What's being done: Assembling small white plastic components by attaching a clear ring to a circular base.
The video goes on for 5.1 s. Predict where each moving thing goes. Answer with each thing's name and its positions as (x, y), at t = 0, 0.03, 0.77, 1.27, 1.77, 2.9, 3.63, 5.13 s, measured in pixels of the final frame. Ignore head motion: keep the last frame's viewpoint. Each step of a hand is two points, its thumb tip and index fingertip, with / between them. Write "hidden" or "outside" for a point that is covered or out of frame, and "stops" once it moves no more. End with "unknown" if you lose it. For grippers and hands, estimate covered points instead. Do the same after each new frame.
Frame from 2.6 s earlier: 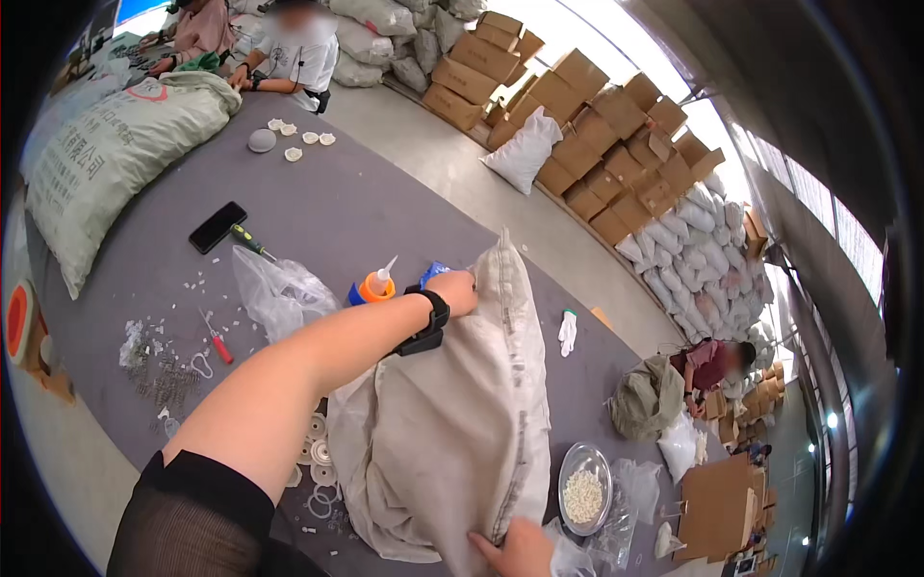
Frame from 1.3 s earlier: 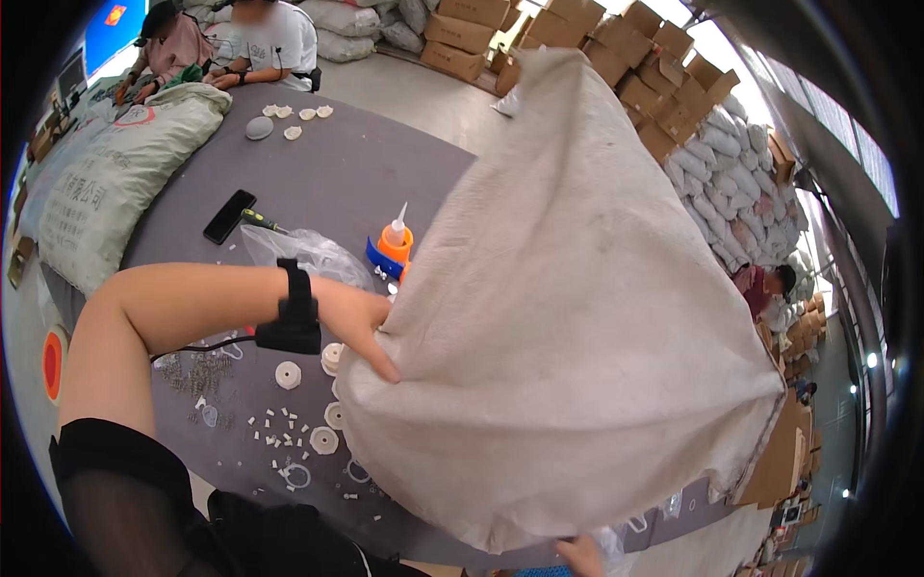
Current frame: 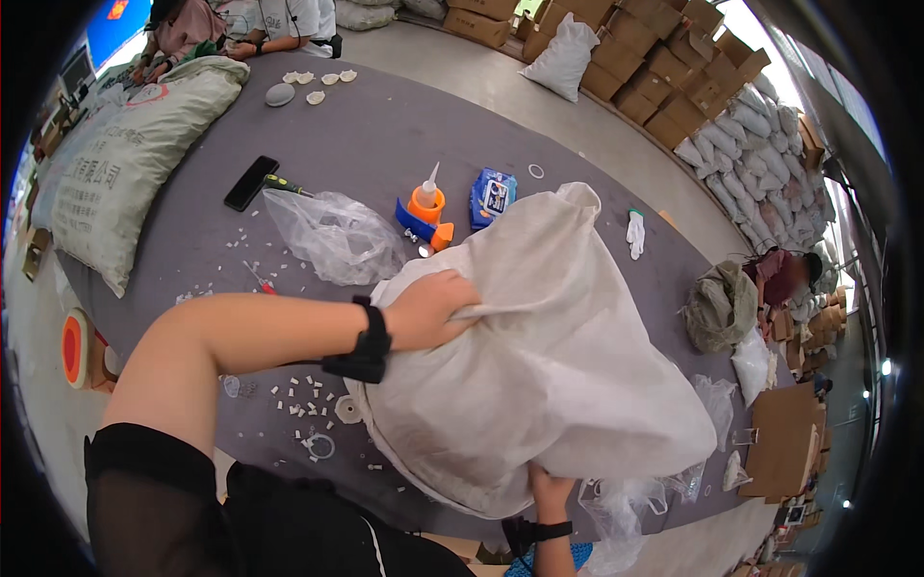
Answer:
white woven sack: (534, 353) (532, 353) (527, 347) (553, 338) (567, 324) (609, 284) (611, 280) (595, 253)
clear plastic bag of round bases: hidden hidden hidden (493, 474) (486, 430) (551, 381) (550, 375) (592, 352)
left hand: (479, 332)/(478, 306) (487, 321)/(484, 299) (503, 308)/(487, 270) (583, 247)/(562, 233) (582, 238)/(571, 224) (521, 337)/(588, 325) (518, 339)/(553, 320) (468, 388)/(467, 382)
right hand: (533, 460)/(549, 445) (543, 453)/(559, 439) (526, 421)/(580, 403) (647, 367)/(654, 367) (477, 436)/(525, 401) (571, 467)/(608, 462) (592, 439)/(599, 452) (709, 366)/(699, 363)

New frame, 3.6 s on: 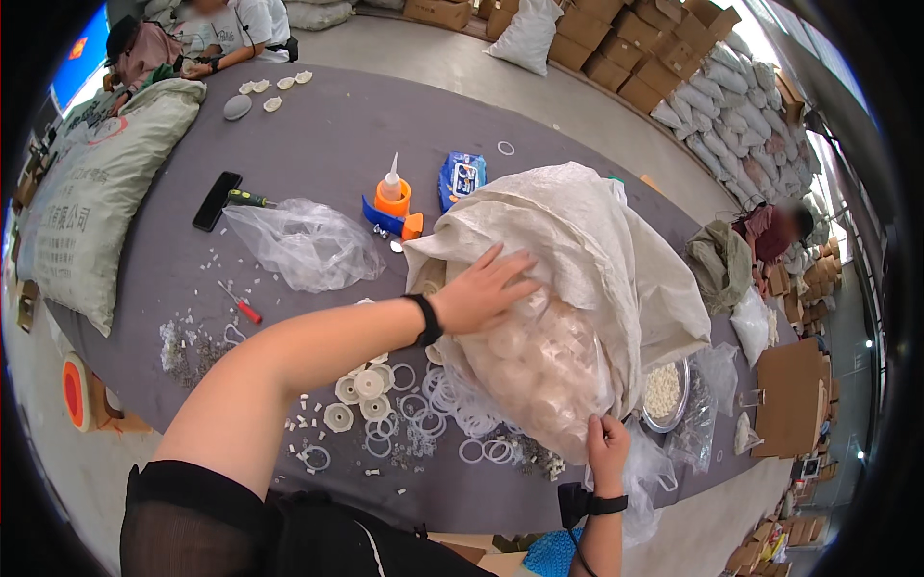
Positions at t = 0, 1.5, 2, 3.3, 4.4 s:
white woven sack: (592, 252) (572, 226) (571, 222) (565, 254) (562, 253)
clear plastic bag of round bases: (537, 361) (580, 331) (585, 333) (568, 358) (553, 360)
left hand: (499, 327)/(533, 303) (454, 383)/(453, 376) (513, 309)/(524, 314) (471, 305)/(469, 313) (483, 339)/(498, 351)
right hand: (590, 422)/(599, 434) (707, 333)/(696, 330) (696, 336)/(684, 332) (551, 356)/(559, 345) (587, 329)/(590, 353)

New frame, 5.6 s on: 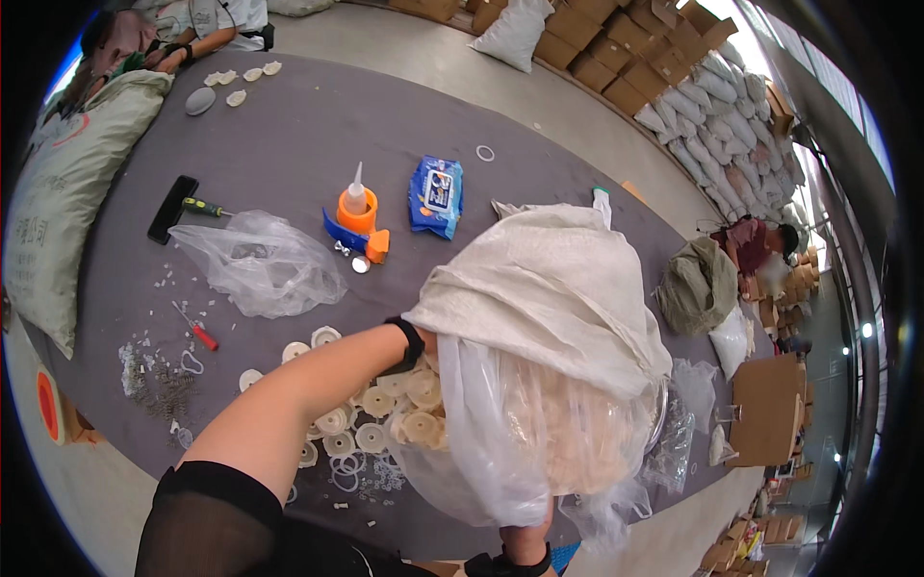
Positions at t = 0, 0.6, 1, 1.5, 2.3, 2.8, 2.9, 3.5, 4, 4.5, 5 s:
white woven sack: (549, 296) (549, 296) (543, 292) (561, 311) (533, 293) (533, 293) (533, 293) (531, 238) (525, 248) (524, 248) (540, 271)
clear plastic bag of round bases: (527, 428) (510, 425) (494, 424) (516, 439) (519, 411) (521, 415) (531, 413) (543, 380) (534, 381) (523, 377) (525, 381)
left hand: (482, 385)/(488, 341) (500, 392)/(517, 347) (473, 417)/(491, 375) (410, 454)/(429, 411) unknown
right hand: (510, 500)/(496, 473) (614, 399)/(637, 388) (598, 390)/(609, 383) (704, 399)/(690, 375) (606, 442)/(630, 440) (641, 445)/(630, 437) (675, 438)/(663, 425) (808, 327)/(792, 291) (773, 340)/(761, 314) (737, 350)/(724, 326) (655, 392)/(664, 380)

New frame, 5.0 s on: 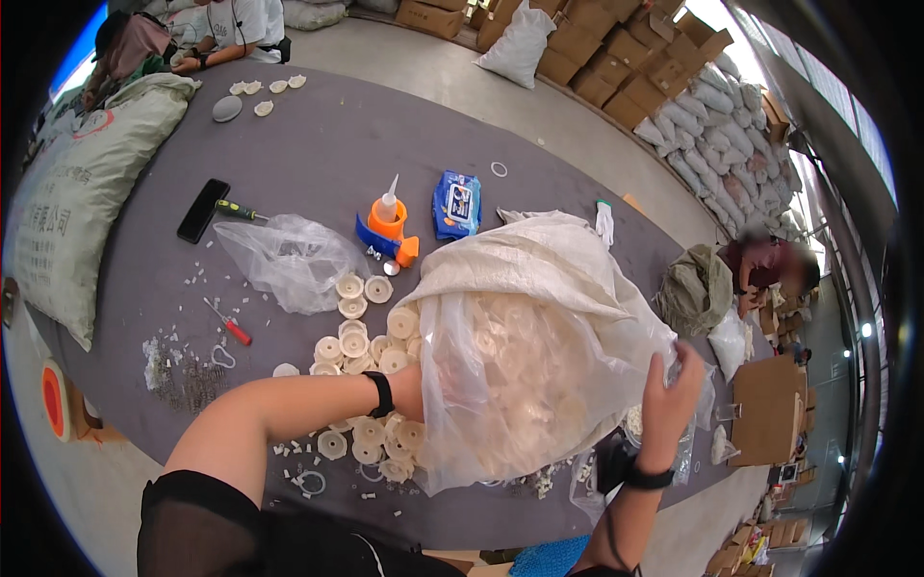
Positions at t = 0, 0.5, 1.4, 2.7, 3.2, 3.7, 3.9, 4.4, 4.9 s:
clear plastic bag of round bases: (541, 375) (543, 378) (498, 373) (503, 386) (519, 394) stops
right hand: (660, 368)/(667, 359) (459, 421)/(485, 402) (433, 415)/(440, 412) (404, 396)/(424, 381) (419, 413)/(434, 400) (393, 504)/(413, 492) (372, 506)/(395, 497) (334, 486)/(340, 478) (298, 516)/(302, 518)

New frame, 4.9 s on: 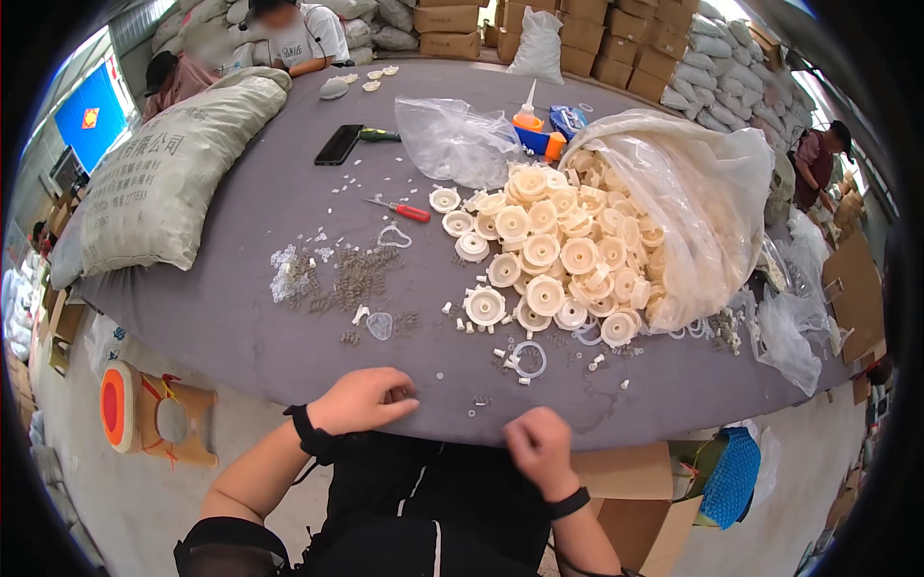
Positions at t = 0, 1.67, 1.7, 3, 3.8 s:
white circular plastic base: (485, 306) (485, 306) (485, 306) (483, 315) (493, 401)
small white plastic pin: hidden (551, 404) (549, 406) (526, 403) (489, 411)
left hand: (412, 400)/(410, 388) (531, 402)/(541, 389) (527, 402)/(537, 389) (473, 308)/(470, 297) (480, 413)/(471, 409)
right hand: (507, 425)/(512, 428) (562, 408)/(553, 398) (559, 409)/(549, 399) (524, 410)/(525, 399) (491, 425)/(497, 408)

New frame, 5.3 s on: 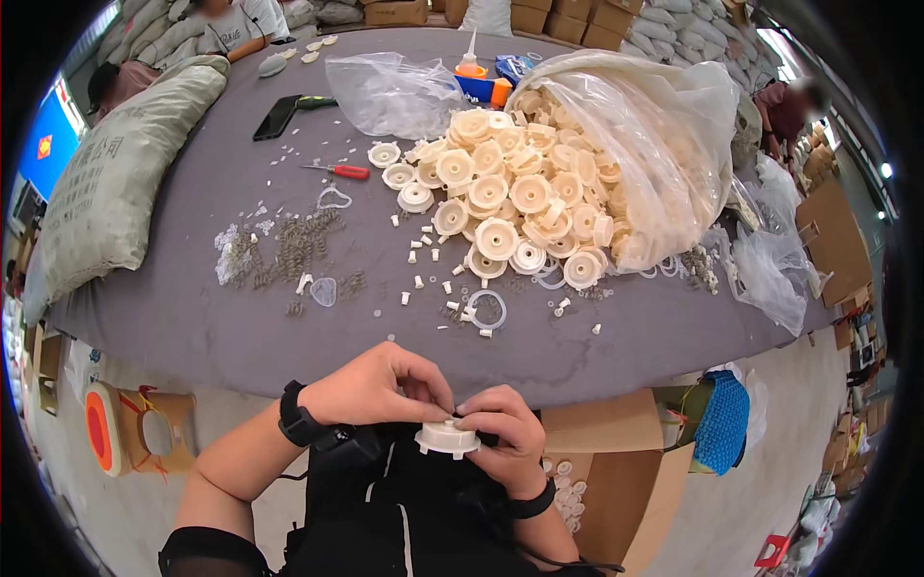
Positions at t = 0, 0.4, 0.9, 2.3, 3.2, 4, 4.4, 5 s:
white circular plastic base: (448, 437) (448, 447) (446, 458) (365, 253) stops
small white plastic pin: hidden hidden hidden (485, 335) (487, 334) (464, 353) (448, 359) (442, 361)
left hand: (442, 416)/(446, 412) (434, 431)/(443, 425) (436, 477)/(455, 439) (457, 279)/(455, 272) (332, 262)/(332, 251) (437, 357)/(448, 344) (433, 363)/(445, 348) (432, 359)/(440, 327)
right hand: (457, 437)/(459, 421) (454, 445)/(458, 429) (462, 455)/(462, 439) (483, 346)/(483, 330) (489, 350)/(487, 340) (478, 354)/(465, 347) (465, 357)/(453, 350) (455, 368)/(444, 355)

